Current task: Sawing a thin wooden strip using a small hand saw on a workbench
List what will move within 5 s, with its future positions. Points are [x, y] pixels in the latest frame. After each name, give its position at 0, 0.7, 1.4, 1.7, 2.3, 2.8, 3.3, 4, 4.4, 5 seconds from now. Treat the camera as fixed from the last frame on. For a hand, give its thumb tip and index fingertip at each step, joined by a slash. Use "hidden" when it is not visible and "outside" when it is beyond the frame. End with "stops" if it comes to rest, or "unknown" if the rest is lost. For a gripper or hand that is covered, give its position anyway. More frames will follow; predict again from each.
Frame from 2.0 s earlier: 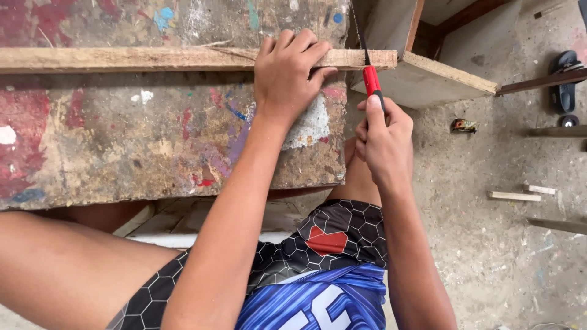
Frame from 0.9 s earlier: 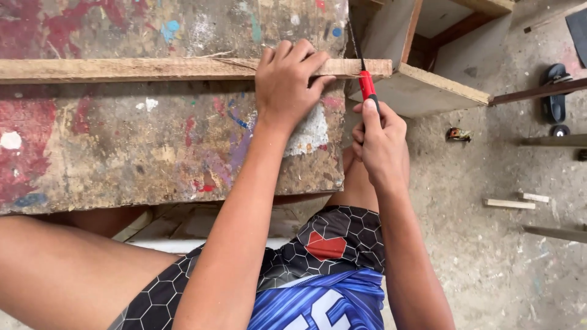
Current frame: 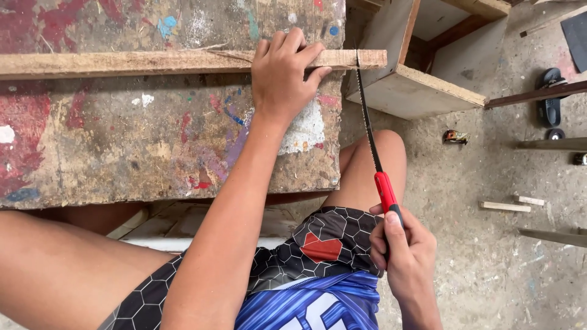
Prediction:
small hand saw with red and black handle: [380, 174] [372, 132] [360, 82] [369, 126] [379, 155] [380, 138] [372, 112] [372, 111] [372, 119] [371, 108]
long thin wooden strip: [193, 62] [189, 66] [181, 71] [181, 70] [193, 70] [189, 79] [194, 79] [205, 84] [201, 87] [209, 87]
left hand: [330, 68]/[321, 47] [332, 73]/[322, 53] [331, 73]/[322, 53] [331, 71]/[321, 52] [331, 69]/[319, 50] [326, 69]/[318, 50] [331, 78]/[320, 61] [331, 80]/[320, 62] [329, 80]/[320, 65] [333, 81]/[321, 69]
right hand: [387, 208]/[369, 210] [377, 164]/[361, 174] [365, 108]/[351, 123] [376, 155]/[359, 165] [390, 189]/[370, 196] [391, 169]/[372, 180] [383, 145]/[365, 157] [384, 146]/[367, 162] [383, 150]/[367, 165] [381, 130]/[362, 145]

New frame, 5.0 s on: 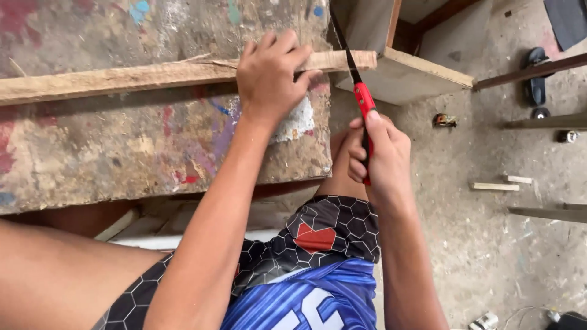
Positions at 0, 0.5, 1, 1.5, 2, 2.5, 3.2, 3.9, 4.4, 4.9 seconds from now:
small hand saw with red and black handle: [360, 87] [361, 83] [357, 81] [403, 131] [403, 124] [390, 114] [352, 119] [370, 124] [353, 113] [354, 111]
long thin wooden strip: [188, 73] [184, 61] [177, 67] [167, 64] [174, 32] [188, 47] [202, 47] [222, 44] [221, 44] [205, 42]
left hand: [319, 61]/[307, 49] [318, 61]/[307, 42] [319, 64]/[309, 44] [322, 61]/[307, 45] [334, 34]/[311, 18] [318, 69]/[311, 50] [322, 61]/[310, 45] [326, 59]/[317, 48] [323, 65]/[316, 50] [322, 66]/[316, 49]
right hand: [371, 110]/[352, 127] [370, 120]/[353, 138] [366, 110]/[352, 127] [402, 172]/[386, 177] [406, 168]/[388, 170] [395, 155]/[379, 158] [352, 157]/[348, 168] [372, 158]/[363, 169] [356, 148]/[342, 156] [361, 146]/[345, 156]

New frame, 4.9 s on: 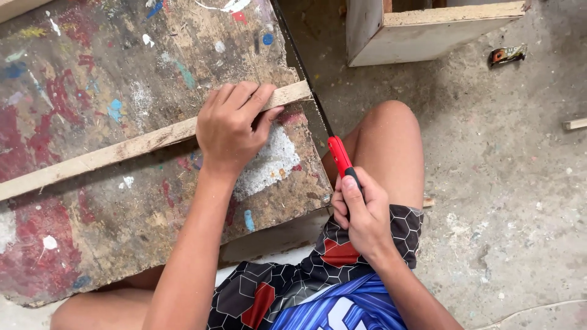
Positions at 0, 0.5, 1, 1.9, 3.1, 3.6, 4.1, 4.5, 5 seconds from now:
small hand saw with red and black handle: [334, 139] [330, 138] [332, 136] [350, 149] [338, 135] [337, 124] [341, 136] [334, 106] [335, 134]
long thin wooden strip: [156, 139] [153, 140] [150, 142] [137, 162] [149, 137] [141, 139] [141, 135] [146, 137] [138, 153]
left hand: [283, 106]/[273, 88] [282, 106]/[271, 87] [282, 105]/[270, 90] [293, 125]/[282, 107] [292, 101]/[277, 85] stops
right hand: [350, 177]/[337, 190] [347, 174]/[332, 187] [347, 172]/[335, 188] [367, 192]/[355, 209] [346, 175]/[342, 186] [343, 167]/[335, 188] [346, 173]/[339, 198] [339, 149]/[332, 176] [336, 156]/[329, 182]

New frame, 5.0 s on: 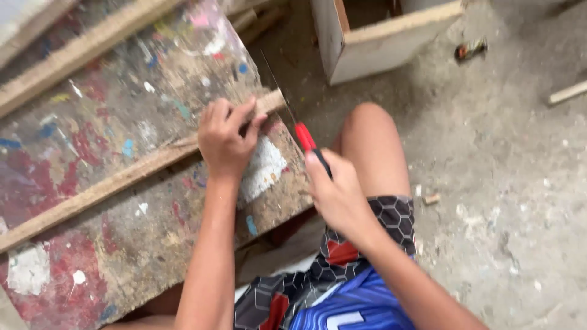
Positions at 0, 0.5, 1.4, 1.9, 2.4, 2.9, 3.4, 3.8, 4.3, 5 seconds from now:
small hand saw with red and black handle: [300, 126] [288, 103] [302, 134] [299, 126] [306, 131] [297, 128] [328, 119] [301, 119] [297, 121] [305, 110]
long thin wooden strip: [142, 169] [144, 163] [139, 170] [148, 171] [150, 174] [175, 163] [169, 160] [162, 157] [161, 155] [156, 164]
right hand: [305, 145]/[303, 169] [299, 132]/[298, 154] [308, 156]/[323, 179] [310, 153]/[311, 179] [312, 149]/[314, 176] [305, 151]/[308, 171] [336, 154]/[330, 169] [313, 153]/[312, 168] [307, 155]/[306, 166] [310, 139]/[308, 157]

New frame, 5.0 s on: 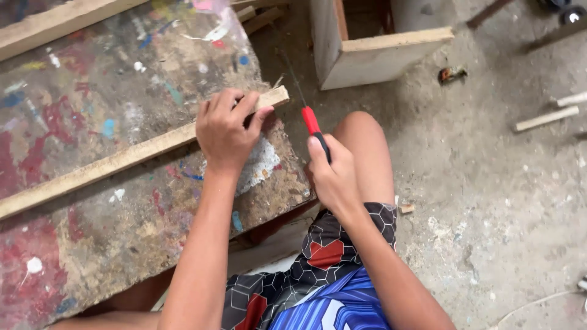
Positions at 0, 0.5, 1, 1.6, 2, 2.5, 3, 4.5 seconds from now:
small hand saw with red and black handle: [306, 109] [314, 126] [312, 138] [315, 165] [314, 158] [318, 150] [311, 131] [318, 151]
long thin wooden strip: [144, 151] [141, 150] [146, 174] [144, 176] [139, 172] [148, 166] [150, 162] [135, 173]
left hand: [270, 105]/[255, 96] [270, 106]/[256, 95] [275, 132]/[268, 131] [276, 134]/[267, 119] [277, 134]/[269, 118] [271, 121]/[262, 107] [273, 115]/[262, 101] [270, 117]/[259, 102]
right hand: [309, 138]/[305, 157] [323, 160]/[316, 178] [321, 170]/[314, 186] [322, 196]/[325, 217] [323, 187]/[318, 210] [331, 183]/[328, 206] [325, 164]/[325, 189] [327, 168]/[332, 200]

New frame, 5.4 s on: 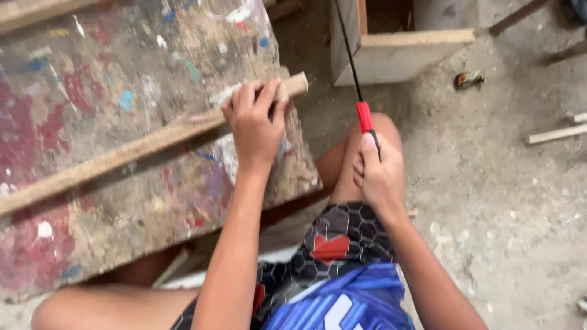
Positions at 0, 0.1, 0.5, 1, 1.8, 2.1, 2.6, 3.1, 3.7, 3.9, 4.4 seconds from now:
small hand saw with red and black handle: [362, 105] [365, 108] [361, 122] [336, 56] [290, 64] [289, 77] [227, 99] [239, 97] [224, 104] [230, 110] [240, 121]
long thin wooden strip: [154, 143] [146, 147] [150, 152] [134, 157] [49, 200] [10, 214] [57, 209] [14, 109] [89, 124] [100, 105] outside
left hand: [285, 102]/[278, 88] [288, 103]/[277, 86] [301, 107]/[282, 99] [302, 110]/[288, 98] [250, 146]/[229, 117] [158, 193]/[116, 158] [152, 181]/[136, 172] [103, 47]/outside [76, 141]/[62, 131] [81, 128]/[68, 120] outside
right hand: [365, 141]/[356, 162] [370, 140]/[360, 160] [368, 154]/[358, 170] [321, 103]/[324, 96] [313, 104]/[323, 99] [309, 117]/[329, 112] [242, 159]/[268, 167] [248, 154]/[269, 129] [246, 137]/[249, 117] [244, 138]/[248, 116] [242, 142]/[252, 120]

